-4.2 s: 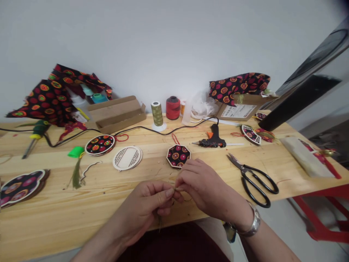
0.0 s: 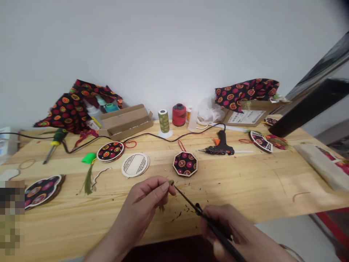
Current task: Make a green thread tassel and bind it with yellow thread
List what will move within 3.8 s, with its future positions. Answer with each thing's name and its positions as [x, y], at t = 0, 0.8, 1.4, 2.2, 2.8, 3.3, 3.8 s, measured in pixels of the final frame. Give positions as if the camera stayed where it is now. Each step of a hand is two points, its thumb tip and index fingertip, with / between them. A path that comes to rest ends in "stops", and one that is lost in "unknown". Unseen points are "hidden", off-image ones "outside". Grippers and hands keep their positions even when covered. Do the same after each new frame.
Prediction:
left hand: [170, 184]/[175, 190] [171, 185]/[175, 190] [171, 184]/[176, 187] [171, 187]/[176, 195] [174, 187]/[177, 198] [175, 188]/[176, 194] [174, 186]/[177, 192]
right hand: [207, 250]/[209, 247] [207, 253]/[217, 240] [202, 253]/[213, 239] [205, 252]/[212, 239] [206, 242]/[209, 234] [206, 241]/[208, 232] [214, 250]/[216, 237]

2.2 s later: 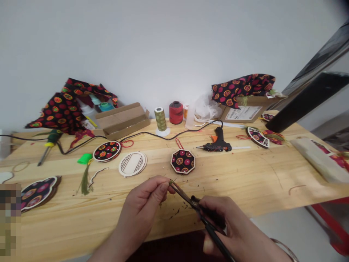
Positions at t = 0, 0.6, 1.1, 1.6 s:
right hand: [201, 247]/[208, 234] [202, 238]/[205, 229] [203, 236]/[205, 228] [210, 245]/[213, 232]

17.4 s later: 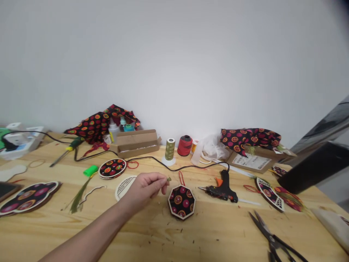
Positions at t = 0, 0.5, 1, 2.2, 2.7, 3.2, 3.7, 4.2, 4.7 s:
green thread tassel: [168, 180] [164, 179] [165, 180] [166, 186] [164, 179] [173, 204] [171, 200] [171, 198] [169, 194]
translucent white plastic bottle: [197, 152] [197, 152] [197, 152] [177, 147] [172, 146] stops
yellow thread spool: [194, 148] [194, 148] [194, 148] [194, 148] [194, 148] [194, 147] [191, 144] [191, 144] [197, 140]
left hand: [167, 180]/[165, 191] [164, 179]/[163, 186] [165, 178]/[166, 187] [166, 183]/[164, 199] [162, 177]/[163, 192] [172, 201]/[172, 218] [170, 197]/[170, 212] [170, 195]/[171, 211] [170, 191]/[170, 207]

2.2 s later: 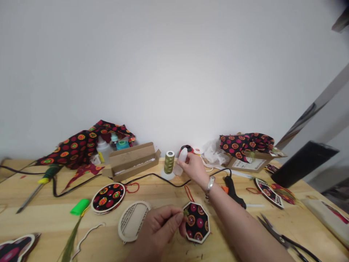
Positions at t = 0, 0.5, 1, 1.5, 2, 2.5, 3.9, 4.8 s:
green thread tassel: [185, 215] [180, 207] [197, 236] [194, 233] [194, 229] [191, 225] hidden [182, 209]
yellow thread spool: [197, 154] [197, 154] [196, 156] [196, 156] [195, 155] [201, 150] [189, 234] [206, 183]
left hand: [184, 211]/[185, 233] [179, 206]/[182, 222] [197, 234]/[199, 254] [194, 230]/[195, 247] [193, 228]/[196, 244] [193, 222]/[194, 240] unknown
right hand: [177, 160]/[182, 163] [173, 160]/[176, 159] [196, 162]/[198, 161] [187, 125]/[185, 119] [194, 152]/[194, 148] [199, 143]/[201, 141] [195, 189]/[177, 188] [209, 184]/[202, 168]

